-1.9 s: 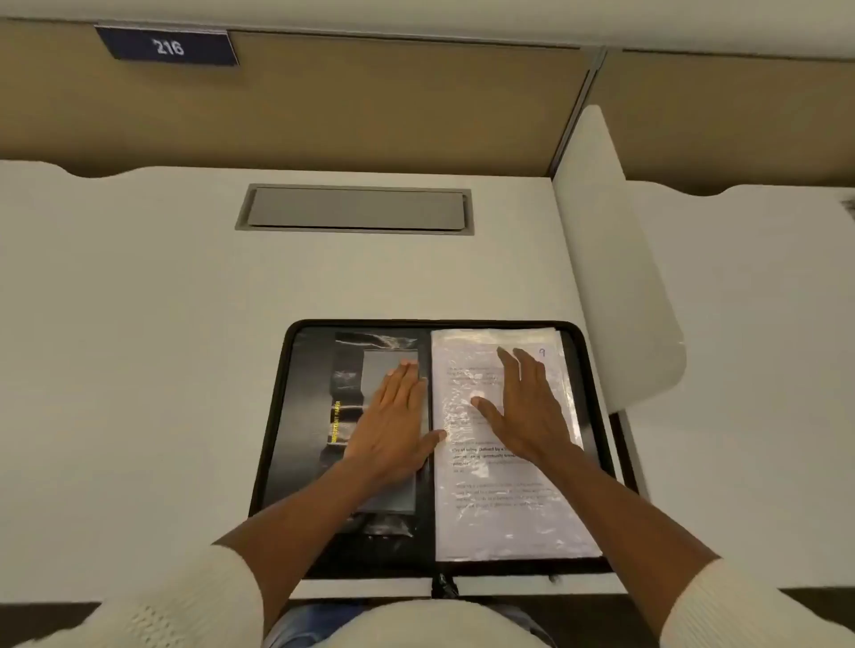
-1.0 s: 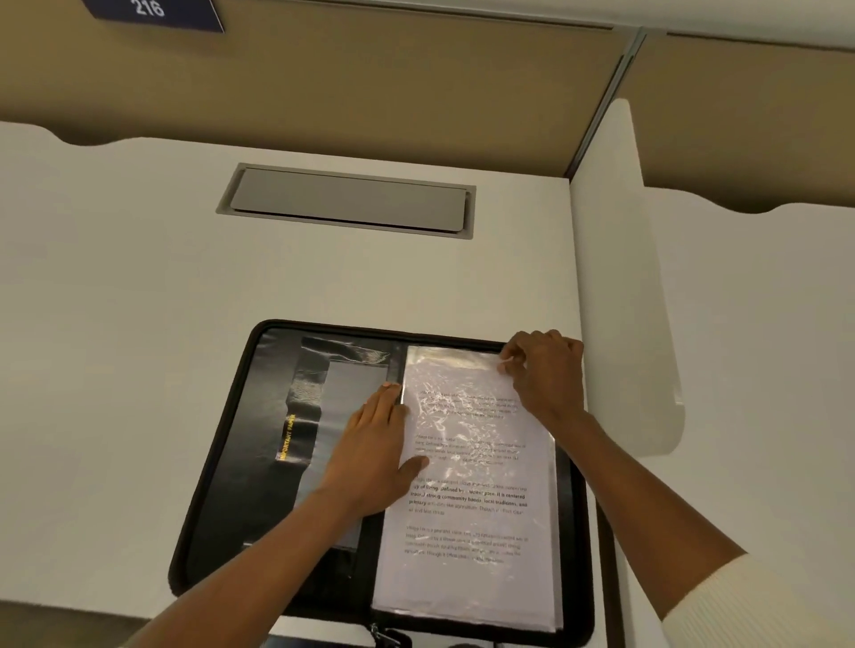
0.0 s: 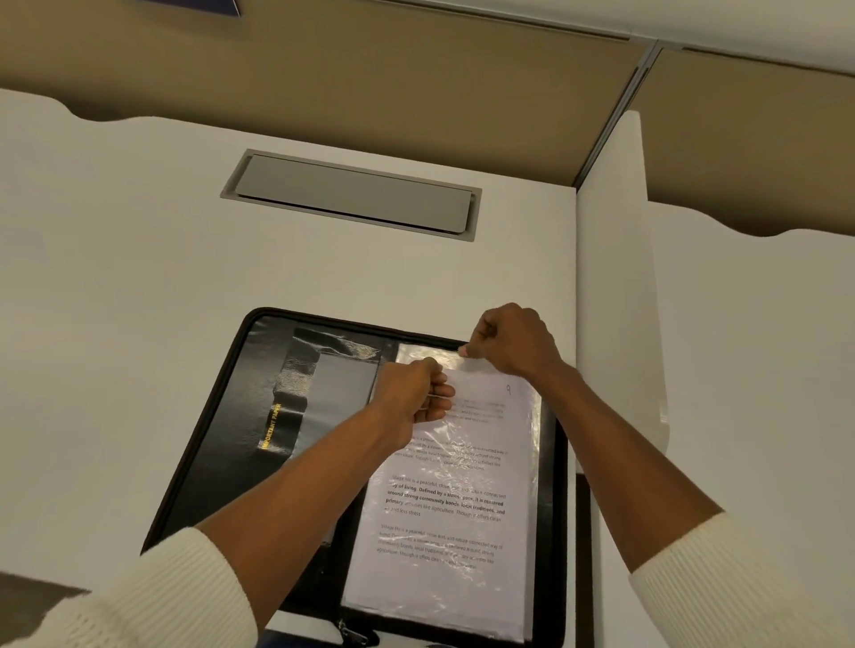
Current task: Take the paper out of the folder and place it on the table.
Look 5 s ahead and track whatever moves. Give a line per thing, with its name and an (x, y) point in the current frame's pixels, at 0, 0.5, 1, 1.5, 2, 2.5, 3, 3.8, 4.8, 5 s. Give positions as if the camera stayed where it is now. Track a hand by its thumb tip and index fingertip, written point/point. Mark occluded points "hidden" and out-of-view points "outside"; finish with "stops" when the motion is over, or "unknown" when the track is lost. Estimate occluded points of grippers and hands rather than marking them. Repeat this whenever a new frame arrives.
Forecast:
printed paper sheet marked 9: (448, 492) (447, 489) (455, 472) (469, 362) (464, 245) (376, 292) (171, 338) (111, 408) (101, 408) (101, 408)
left hand: (437, 370)/(445, 381) (428, 356)/(436, 376) (439, 454)/(403, 386) (441, 469)/(404, 386) (440, 468)/(405, 389) (353, 354)/(310, 322) (117, 353)/(120, 345) (49, 398)/(27, 391) (308, 430)/(307, 403) (388, 451)/(382, 410)
right hand: (459, 350)/(478, 348) (476, 394)/(487, 365) (495, 373)/(506, 350) (511, 267)/(514, 260) (520, 151)/(519, 149) (416, 185)/(422, 166) (250, 287)/(284, 262) (163, 392)/(189, 354) (368, 416)/(385, 387) (434, 428)/(459, 390)

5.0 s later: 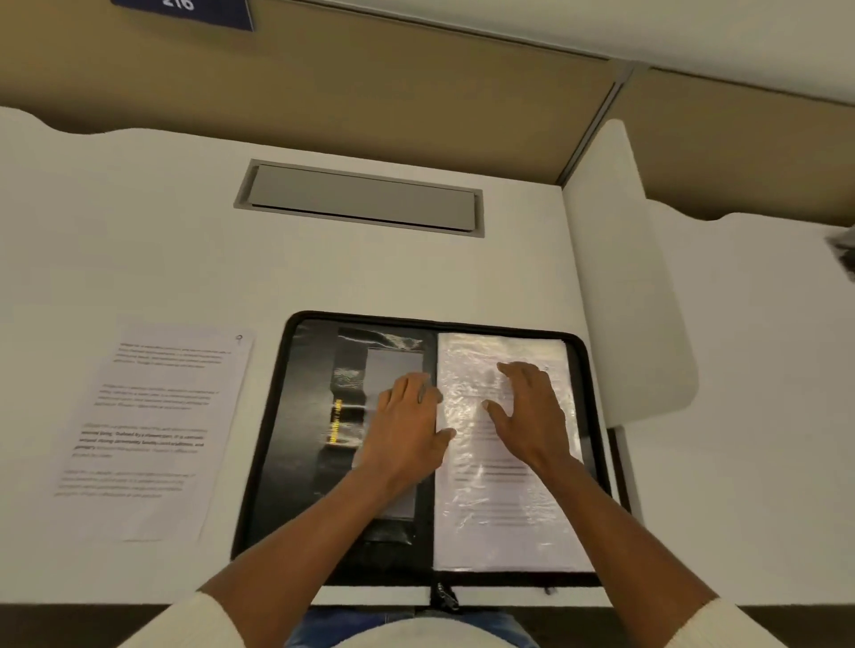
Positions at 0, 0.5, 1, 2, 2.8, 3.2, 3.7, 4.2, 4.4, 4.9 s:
clear plastic sleeve: (509, 452) (509, 452) (506, 455) (351, 456) (358, 447) stops
left hand: (454, 426)/(440, 392) (487, 455)/(459, 385) (489, 442)/(460, 390) (345, 390)/(330, 395) (328, 373)/(289, 361) (489, 343)/(485, 378) (497, 342)/(500, 361) (502, 348)/(504, 366) (498, 347)/(501, 366) (503, 408)/(461, 377)
right hand: (484, 403)/(499, 368) (523, 396)/(539, 352) (529, 404)/(556, 365) (527, 369)/(544, 340) (553, 347)/(552, 346) (536, 353)/(555, 354) (537, 343)/(556, 340) (501, 348)/(514, 341) (511, 371)/(511, 350) (515, 350)/(515, 349)

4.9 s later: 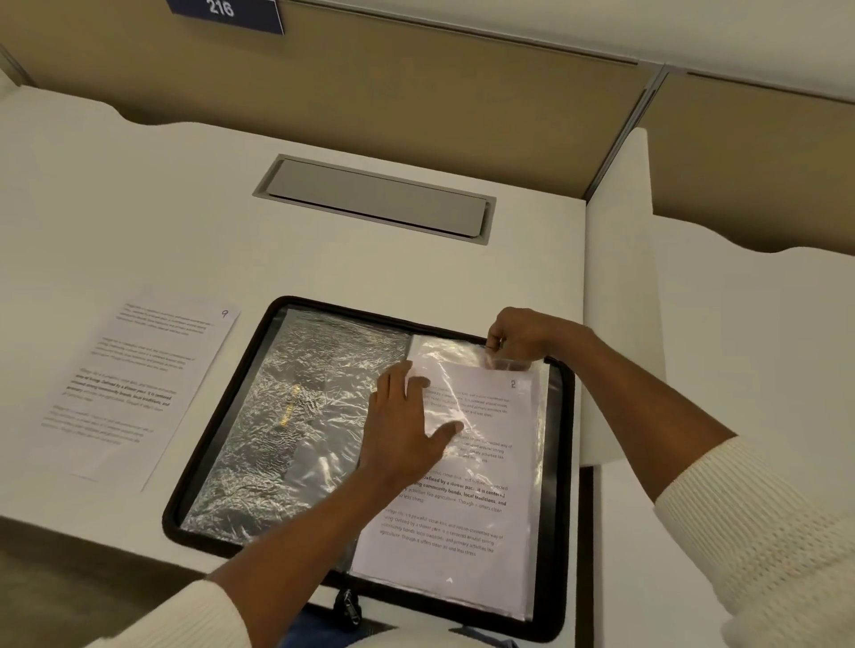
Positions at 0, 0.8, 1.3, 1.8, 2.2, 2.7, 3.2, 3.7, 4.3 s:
printed paper sheet marked 8: (456, 477) (465, 447) (487, 352) (499, 233) (459, 265) (303, 326) (149, 358) (125, 384) (136, 388)
left hand: (461, 421)/(426, 382) (470, 468)/(420, 388) (470, 471)/(421, 391) (470, 471)/(425, 391) (422, 371)/(365, 331) (258, 337)/(257, 329) (85, 339)/(80, 343) (76, 359)/(54, 364) (87, 370)/(47, 351)
right hand: (492, 363)/(491, 362) (499, 355)/(507, 345) (520, 267)/(529, 262) (551, 152)/(561, 148) (503, 168)/(515, 173) (378, 196)/(393, 214) (217, 348)/(226, 341) (171, 369)/(192, 364) (184, 371)/(208, 355)

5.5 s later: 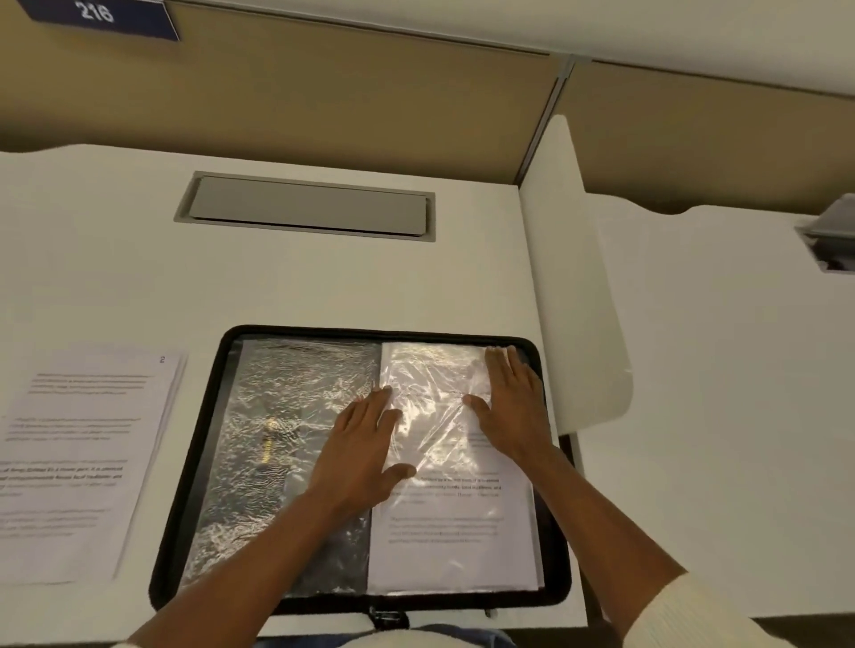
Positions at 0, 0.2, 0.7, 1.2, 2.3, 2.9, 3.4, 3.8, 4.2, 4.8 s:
clear plastic sleeve: (452, 465) (452, 465) (451, 469) (441, 473) (289, 473) (289, 466) stops
left hand: (417, 469)/(399, 415) (418, 469)/(402, 415) (421, 466)/(403, 408) (479, 427)/(429, 398) (217, 414)/(213, 417) (356, 394)/(338, 383) (425, 428)/(412, 415) (436, 334)/(438, 377) (438, 375)/(443, 380) (425, 348)/(433, 375)
right hand: (467, 393)/(491, 349) (475, 395)/(483, 358) (471, 408)/(492, 387) (439, 397)/(434, 400) (331, 420)/(333, 370) (480, 374)/(498, 353) (473, 374)/(479, 361) (477, 378)/(479, 353) (462, 373)/(472, 351) (462, 382)/(465, 338)

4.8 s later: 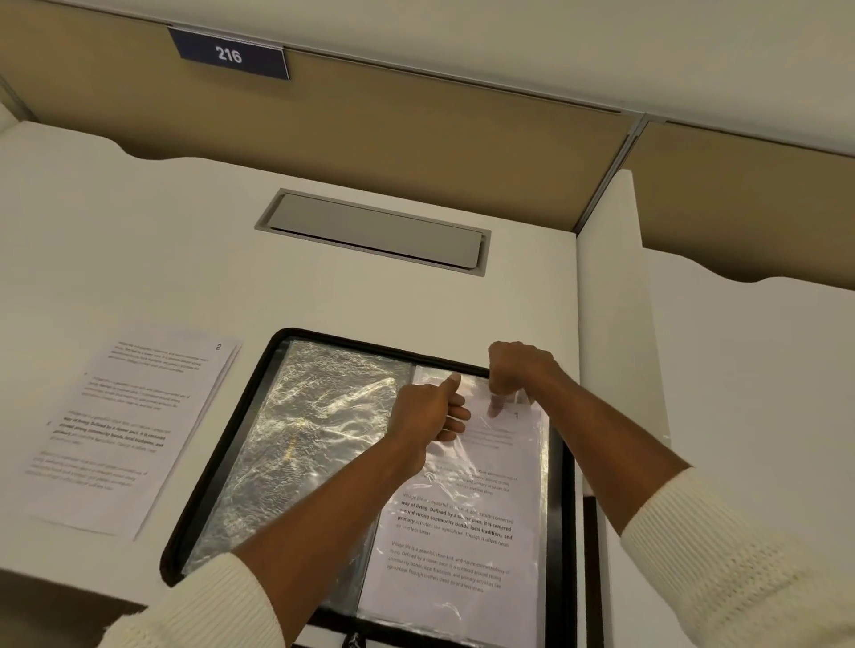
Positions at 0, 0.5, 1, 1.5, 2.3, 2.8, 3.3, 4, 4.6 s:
printed paper sheet marked 7: (461, 514) (470, 494) (482, 411) (491, 321) (336, 314) (144, 342) (122, 412) (133, 424) (122, 426)
clear plastic sleeve: (461, 505) (445, 470) stops
left hand: (456, 376)/(460, 405) (460, 498)/(420, 411) (464, 515)/(423, 415) (461, 515)/(423, 415) (292, 352)/(264, 334) (64, 347)/(70, 342) (58, 386)/(38, 395) (80, 411)/(49, 385) (319, 433)/(313, 424)
right hand: (488, 417)/(499, 374) (505, 403)/(516, 384) (511, 322)/(516, 312) (546, 230)/(534, 229) (371, 211)/(381, 210) (213, 278)/(245, 273) (168, 408)/(177, 406) (168, 415)/(207, 397) (359, 429)/(379, 415)

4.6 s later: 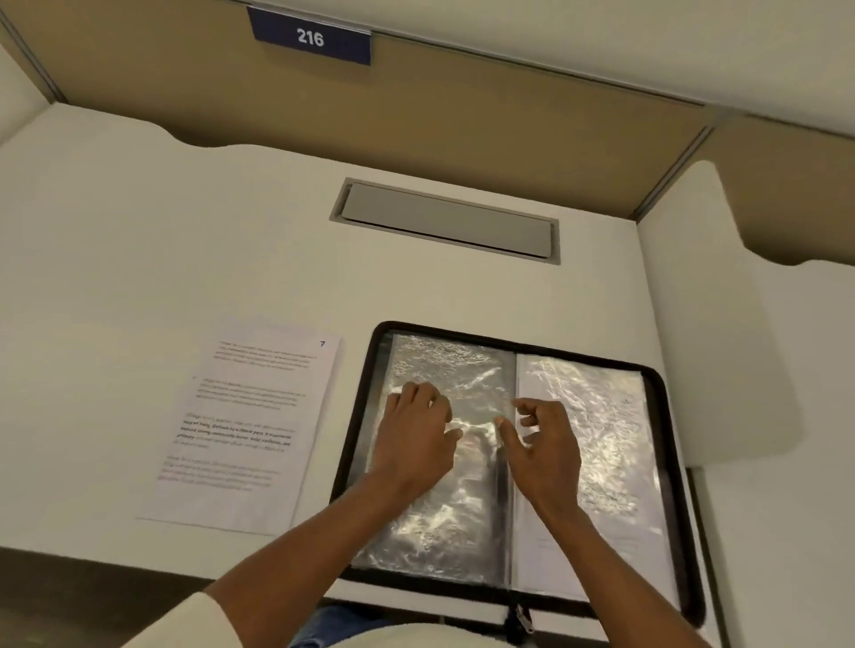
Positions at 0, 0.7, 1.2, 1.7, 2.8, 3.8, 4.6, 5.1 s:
printed paper sheet marked 6: (590, 488) (590, 488) (590, 488) (590, 488) (590, 488) (590, 488) (585, 489) (587, 463)
clear plastic sleeve: (590, 477) (590, 477) (599, 485) (529, 461) (457, 459) (462, 450) stops
left hand: (460, 424)/(447, 415) (552, 484)/(537, 419) (579, 457)/(545, 425) (559, 417)/(529, 400) (417, 394)/(380, 388) (571, 386)/(569, 394) (564, 406)/(539, 399) (588, 481)/(536, 405)
right hand: (496, 418)/(514, 403) (598, 430)/(626, 392) (612, 448)/(610, 433) (566, 446)/(540, 381) (605, 407)/(625, 385) (608, 399)/(628, 382) (606, 410)/(610, 382) (605, 372)/(613, 346)

